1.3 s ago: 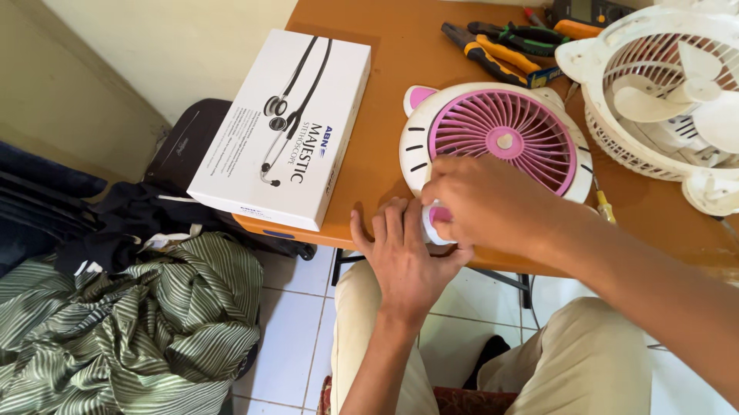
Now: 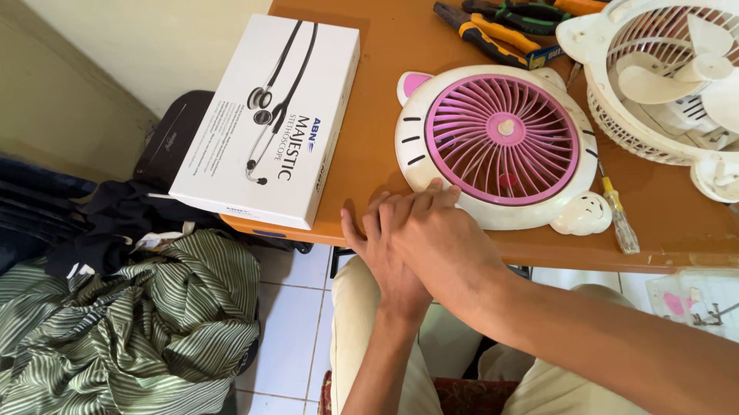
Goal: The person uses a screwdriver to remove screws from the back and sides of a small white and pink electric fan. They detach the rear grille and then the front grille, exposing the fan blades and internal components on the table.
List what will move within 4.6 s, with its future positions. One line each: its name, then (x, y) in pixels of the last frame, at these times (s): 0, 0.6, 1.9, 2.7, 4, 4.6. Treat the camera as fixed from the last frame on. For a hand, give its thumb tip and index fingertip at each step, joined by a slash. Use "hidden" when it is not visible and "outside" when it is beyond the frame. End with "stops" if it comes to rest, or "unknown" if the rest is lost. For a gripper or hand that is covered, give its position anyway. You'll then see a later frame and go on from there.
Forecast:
white and pink fan front grille: (505, 129) (516, 133) (518, 143) (480, 147) (488, 150) (486, 150)
small pink plastic paw insert: hidden (447, 221) outside outside stops
pink triangular plastic ear insert: (415, 83) (415, 83) hidden (371, 201) (378, 212) (376, 213)
left hand: (448, 220)/(428, 189) (474, 231)/(423, 211) (451, 128)/(449, 98) (378, 223)/(374, 183) (403, 236)/(383, 208) (385, 210)/(388, 202)
right hand: (432, 227)/(413, 197) (469, 249)/(454, 218) outside (549, 200)/(555, 173) (524, 203)/(558, 173) (524, 204)/(551, 181)

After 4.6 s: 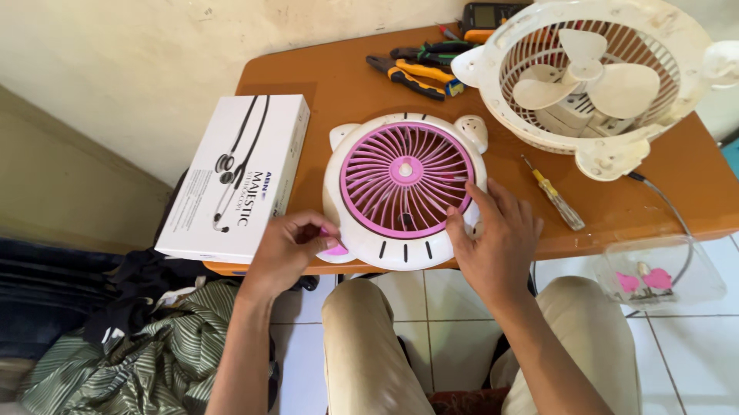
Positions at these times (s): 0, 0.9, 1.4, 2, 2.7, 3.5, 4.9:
white and pink fan front grille: (405, 174) (411, 173) (410, 174) (403, 201) (406, 220) (393, 204) (410, 207)
pink triangular plastic ear insert: (333, 244) (475, 278) (641, 271) stops
left hand: (335, 240)/(337, 233) (480, 256)/(471, 246) (460, 277)/(445, 195) (401, 290)/(437, 236) (377, 318)/(397, 268) (294, 227)/(306, 213) (338, 228)/(320, 215)
right hand: (452, 214)/(470, 189) (492, 269)/(486, 251) (669, 284)/(684, 264) (554, 285)/(560, 273) (445, 279)/(455, 239) (462, 246)/(490, 214) (434, 221)/(538, 127)

